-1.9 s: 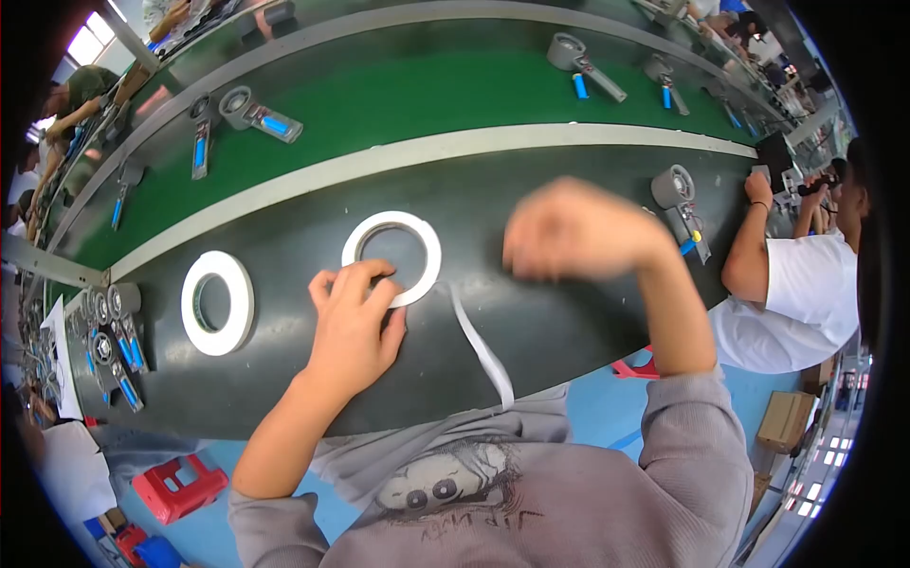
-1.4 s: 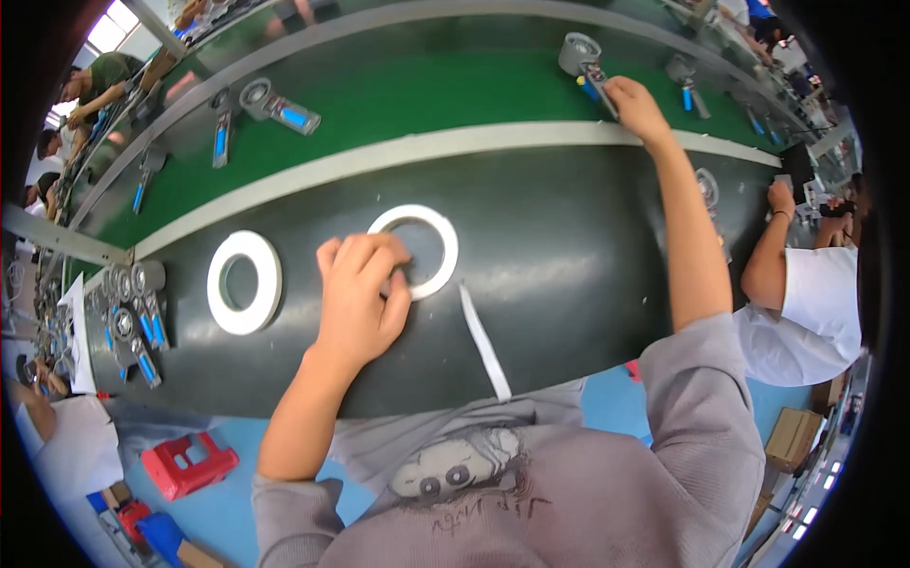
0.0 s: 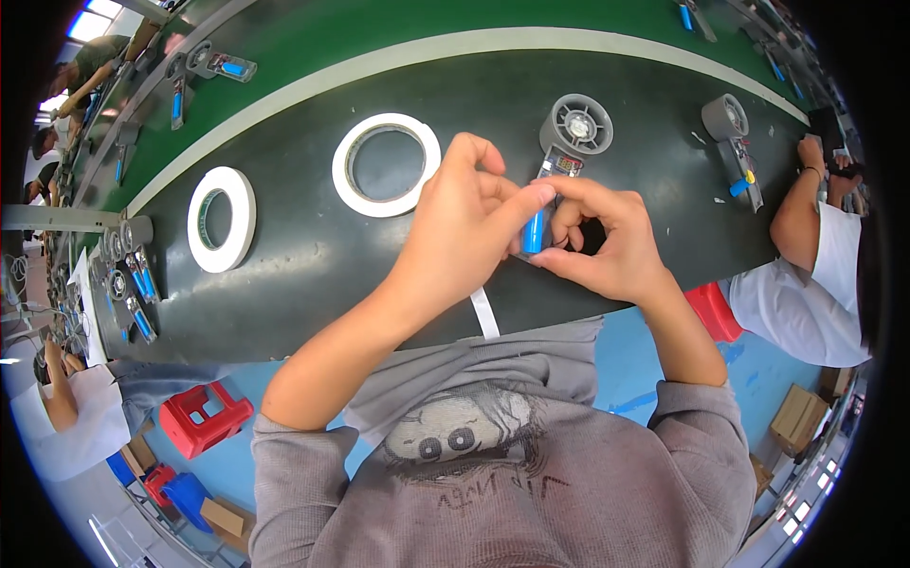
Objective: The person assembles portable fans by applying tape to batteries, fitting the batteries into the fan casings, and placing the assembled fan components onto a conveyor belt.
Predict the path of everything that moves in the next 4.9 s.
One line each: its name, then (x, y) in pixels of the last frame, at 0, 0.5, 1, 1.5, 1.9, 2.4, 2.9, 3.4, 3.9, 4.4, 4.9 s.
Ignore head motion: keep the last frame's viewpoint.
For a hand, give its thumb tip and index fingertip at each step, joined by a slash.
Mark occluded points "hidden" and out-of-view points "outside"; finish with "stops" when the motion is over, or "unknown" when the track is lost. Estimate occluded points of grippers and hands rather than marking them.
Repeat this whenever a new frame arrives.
white tape roll: (387, 165) (441, 199) (464, 218) (393, 248) (396, 256) (396, 256) (396, 256) (433, 201) (425, 193) (425, 207) (425, 207)
gray fan casing: (564, 155) (564, 155) (564, 155) (564, 155) (569, 179) (567, 166) (489, 9) outside stops
blue battery: (533, 226) (534, 205) (536, 205) (567, 199) (578, 240) (568, 223) (502, 28) outside stops
gray fan casing: (701, 20) (701, 20) (701, 20) (701, 20) (701, 20) (701, 20) (701, 20) (701, 20) outside (589, 74) (538, 147)
blue battery: (687, 17) (687, 17) (687, 17) (687, 17) (687, 17) (687, 17) (687, 17) (687, 17) (687, 17) (602, 129) (595, 222)
left hand: (535, 185)/(497, 173) (437, 266)/(439, 249) (479, 284)/(477, 264) (435, 302)/(424, 267) (575, 167)/(577, 98) (571, 169)/(576, 106) (449, 186)/(429, 142) (446, 264)/(442, 251) (436, 259)/(439, 228) (549, 187)/(534, 153) (559, 183)/(565, 218)
right hand: (540, 258)/(533, 181) (538, 250)/(531, 170) (543, 250)/(532, 174) (567, 237)/(560, 165) (598, 278)/(579, 212) (588, 258)/(573, 207) (486, 38)/(491, 54) (512, 221)/(508, 249) (657, 1)/(666, 1) (621, 111)/(605, 117) (586, 227)/(586, 201)

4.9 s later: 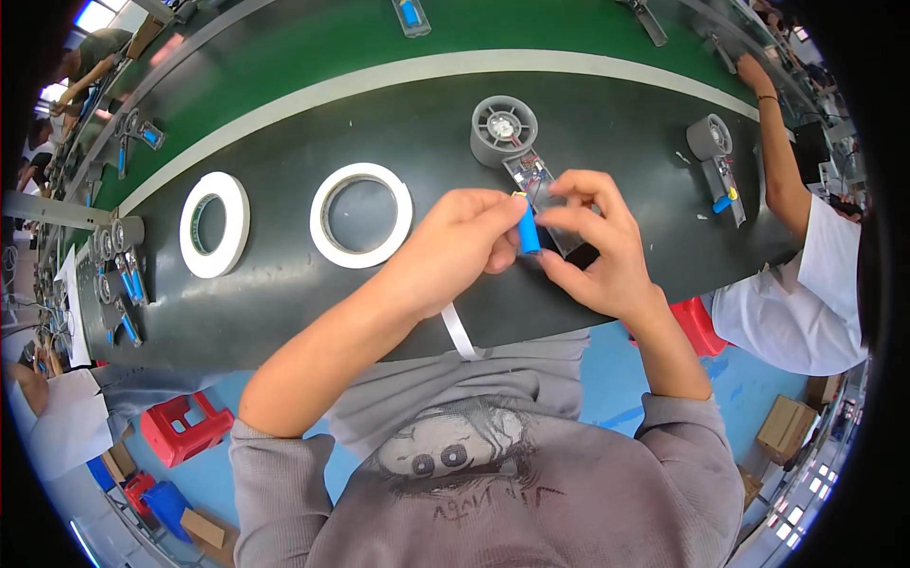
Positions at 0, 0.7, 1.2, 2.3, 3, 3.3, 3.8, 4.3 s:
white tape roll: (361, 214) (361, 214) (359, 214) (365, 254) (356, 247) stops
gray fan casing: (520, 160) (520, 160) (520, 160) (520, 160) (514, 183) (510, 178) (506, 179) (473, 129)
blue battery: (526, 224) (482, 233) (451, 222) (402, 191) (430, 215) (422, 213) (421, 222) (437, 169)
left hand: (521, 197)/(528, 233) (497, 206)/(498, 243) (373, 268)/(378, 243) (404, 312)/(399, 278) (496, 172)/(489, 107) (492, 167)/(487, 103) (497, 171)/(491, 109) (472, 130)/(441, 60)
right hand: (553, 244)/(550, 215) (518, 268)/(510, 226) (488, 272)/(474, 201) (477, 250)/(471, 179) (523, 263)/(496, 213) (529, 256)/(506, 206) (523, 261)/(503, 213) (482, 180)/(479, 142)

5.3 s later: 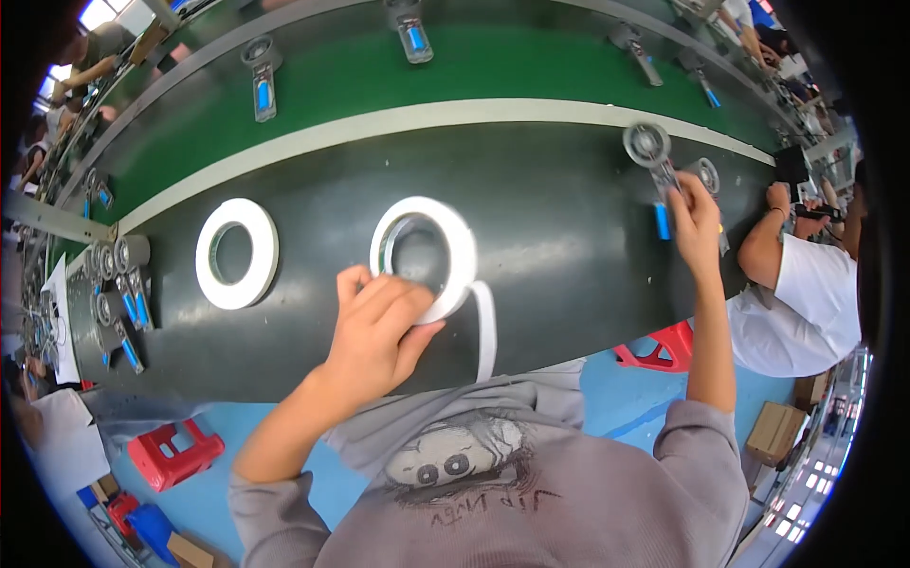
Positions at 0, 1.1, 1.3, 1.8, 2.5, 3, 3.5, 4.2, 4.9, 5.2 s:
white tape roll: (422, 260) (449, 237) (444, 240) (411, 283) (414, 295) (414, 295) (414, 295) (414, 295) (480, 279) (492, 275)
gray fan casing: (655, 160) (656, 183) stops
gray fan casing: (636, 51) (629, 46) (612, 44) (557, 191) (569, 213) (565, 221) stops
blue battery: (647, 61) hidden hidden hidden (594, 286) (581, 282) (581, 293) (575, 284) (552, 277) (557, 282)
left hand: (433, 320)/(424, 304) (446, 292)/(443, 266) (450, 298)/(445, 271) (431, 336)/(421, 319) (574, 290)/(568, 278) (551, 286)/(549, 279) (575, 280)/(565, 310) (577, 283)/(566, 303) (488, 333)/(492, 311) (507, 328)/(513, 307)
right hand: (667, 186)/(667, 173) (614, 49)/(634, 40) (615, 63)/(624, 56) (571, 235)/(580, 202) (571, 269)/(580, 225) (580, 292)/(594, 280) (604, 254)/(595, 273) (573, 312)/(566, 249) (544, 312)/(543, 249) (550, 313)/(551, 255)

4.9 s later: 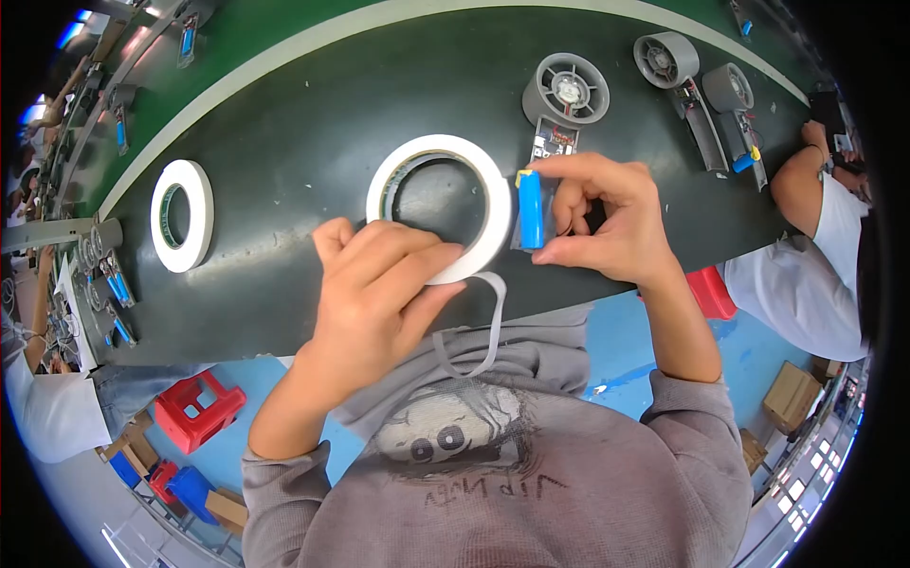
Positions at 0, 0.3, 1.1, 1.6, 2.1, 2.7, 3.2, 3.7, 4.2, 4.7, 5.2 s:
white tape roll: (439, 209) (461, 202) (370, 237) (370, 237) (370, 237) (292, 212) (279, 198) (305, 186) (313, 205) (312, 218) (312, 218)
gray fan casing: (559, 128) (559, 128) (559, 128) (568, 124) (448, 25) outside stops
blue battery: (530, 209) (541, 216) (546, 198) (558, 188) (456, 88) outside stops
gray fan casing: outside outside outside outside outside outside outside outside (493, 86) (517, 144) (488, 172)
blue battery: outside outside outside outside outside outside outside outside (550, 170) (514, 203) (468, 246)
left hand: (447, 284)/(447, 256) (474, 278)/(479, 250) (527, 119)/(504, 43) (569, 124)/(575, 46) (439, 38)/outside (278, 299)/(256, 290) (278, 270)/(255, 254) (321, 245)/(304, 223) (354, 279)/(334, 246) (533, 245)/(530, 233) (466, 194)/(469, 246)
right hand: (529, 257)/(526, 165) (539, 256)/(540, 174) (553, 243)/(553, 158) (572, 232)/(568, 169) (460, 114)/(461, 91) (303, 30)/(320, 92) (421, 125)/(438, 126) outside (508, 153)/(559, 171) (549, 198)/(534, 220) (535, 225)/(520, 220)

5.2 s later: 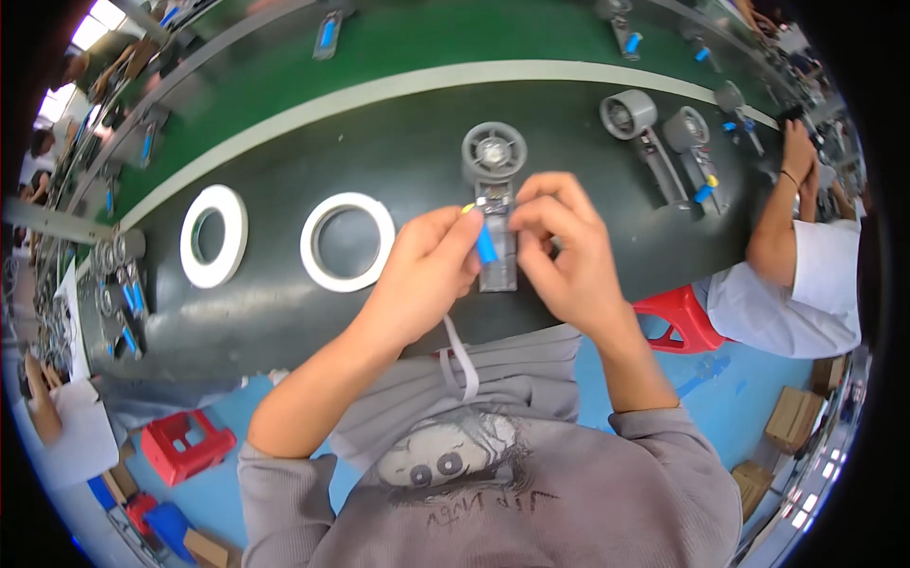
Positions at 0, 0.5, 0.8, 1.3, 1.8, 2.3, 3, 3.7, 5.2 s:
white tape roll: (347, 241) (347, 241) (349, 229) (417, 239) (370, 268) (357, 249) (357, 249) (343, 220) (363, 238)
gray fan casing: (493, 189) (477, 168) (477, 168) (477, 168) (477, 168) (479, 173) (453, 111) (180, 141) (180, 141)
blue battery: (482, 237) (474, 240) (477, 210) (466, 220) (492, 180) (484, 223) (480, 171) (177, 144) (177, 144)
gray fan casing: (619, 21) (619, 21) (619, 21) (619, 21) (619, 21) (619, 21) (619, 21) (619, 21) (470, 196)
blue battery: (631, 43) (631, 43) (631, 43) (631, 43) (631, 43) (631, 43) (631, 43) (631, 43) (533, 232)
left hand: (478, 208)/(480, 248) (472, 218)/(479, 257) (365, 259)/(365, 240) (413, 300)/(420, 275) (406, 315)/(401, 284) (499, 165)/(485, 113) (456, 114)/(424, 70) (342, 282)/(334, 269) (465, 293)/(462, 261)
right hand: (527, 231)/(516, 227) (493, 278)/(478, 205) (487, 258)/(482, 189) (483, 269)/(475, 195) (510, 224)/(508, 164) (529, 260)/(513, 206) (489, 210)/(480, 164) (390, 155)/(386, 199) (522, 240)/(534, 234)

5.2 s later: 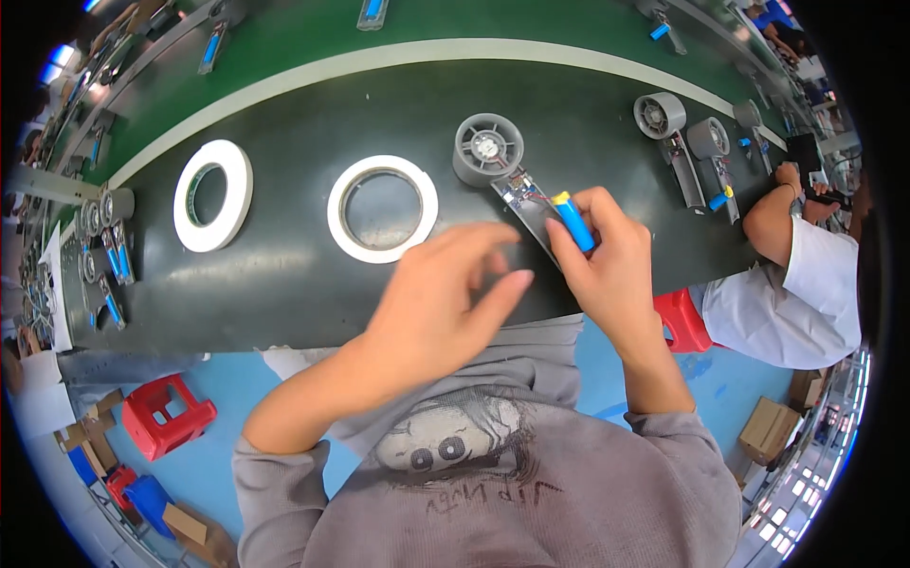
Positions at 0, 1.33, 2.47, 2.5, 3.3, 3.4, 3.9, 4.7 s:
white tape roll: (382, 209) (382, 209) (428, 252) (428, 257) (347, 225) stops
gray fan casing: (509, 176) (498, 166) (498, 166) (498, 166) (498, 166) (500, 176) (508, 181) (465, 37)
blue battery: (573, 222) (526, 218) (492, 191) (492, 190) (503, 218) (497, 230) (499, 234) (479, 55)
left hand: (501, 277)/(502, 243) (509, 231)/(497, 253) (424, 308)/(432, 288) (431, 314)/(438, 294) (449, 177)/(426, 127) (499, 158)/(473, 108) (510, 174)/(491, 115) (371, 198)/(352, 148)
right hand: (557, 228)/(571, 224) (515, 271)/(506, 200) (510, 244)/(505, 181) (509, 242)/(507, 180) (532, 257)/(512, 187) (538, 267)/(514, 197) (535, 261)/(511, 216) (471, 59)/(465, 55)

